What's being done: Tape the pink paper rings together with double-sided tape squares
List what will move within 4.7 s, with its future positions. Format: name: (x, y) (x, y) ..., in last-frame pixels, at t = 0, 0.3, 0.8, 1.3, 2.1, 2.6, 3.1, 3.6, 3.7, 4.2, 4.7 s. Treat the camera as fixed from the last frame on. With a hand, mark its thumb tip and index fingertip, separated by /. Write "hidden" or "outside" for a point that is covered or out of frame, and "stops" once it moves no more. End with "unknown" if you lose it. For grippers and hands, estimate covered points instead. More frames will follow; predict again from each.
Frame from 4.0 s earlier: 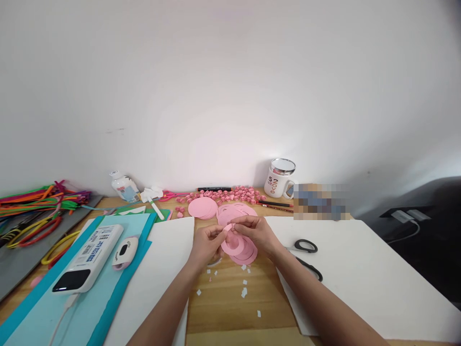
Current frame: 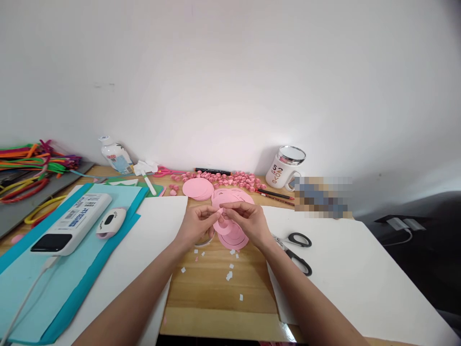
pink paper spiral: (223, 221) (223, 221) (223, 220) (222, 218) (223, 218) (223, 217) (218, 216) (223, 212) (223, 212) (222, 211) (222, 214)
left hand: (225, 213)/(224, 219) (225, 214)/(224, 223) (225, 213)/(223, 221) (225, 212)/(223, 221) (225, 213)/(224, 218) (225, 215)/(223, 226) (220, 211)/(220, 215) (222, 214)/(221, 212) stops
right hand: (227, 213)/(224, 207) (226, 216)/(227, 211) (227, 214)/(226, 210) (226, 214)/(225, 209) (226, 215)/(226, 209) (223, 224)/(226, 213) (219, 227)/(219, 213) (225, 215)/(227, 209) stops

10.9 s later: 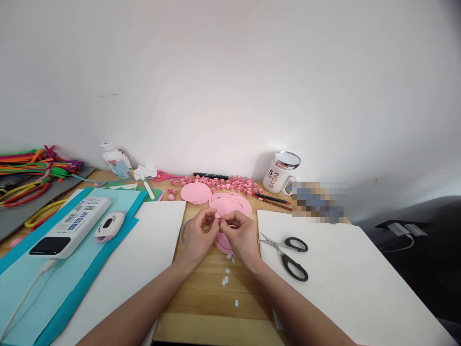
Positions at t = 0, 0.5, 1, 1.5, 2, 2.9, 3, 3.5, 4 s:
pink paper spiral: (218, 216) (217, 217) (201, 204) (206, 209) (203, 204) (202, 203) stops
roll of white double-sided tape: (188, 234) (192, 238) (196, 241) (194, 247) (183, 247) (189, 241) stops
left hand: (220, 220)/(220, 213) (218, 220)/(219, 214) (202, 209)/(202, 204) (205, 214)/(210, 208) (204, 208)/(205, 204) (203, 208)/(204, 201) (204, 209)/(205, 202) (202, 208)/(202, 201) (201, 207)/(200, 200)
right hand: (221, 221)/(220, 221) (220, 220)/(219, 220) (210, 255)/(202, 254) (202, 261)/(204, 256) (199, 251)/(188, 252) outside (177, 332)/(177, 335) (202, 273)/(190, 254) (269, 265)/(254, 243)

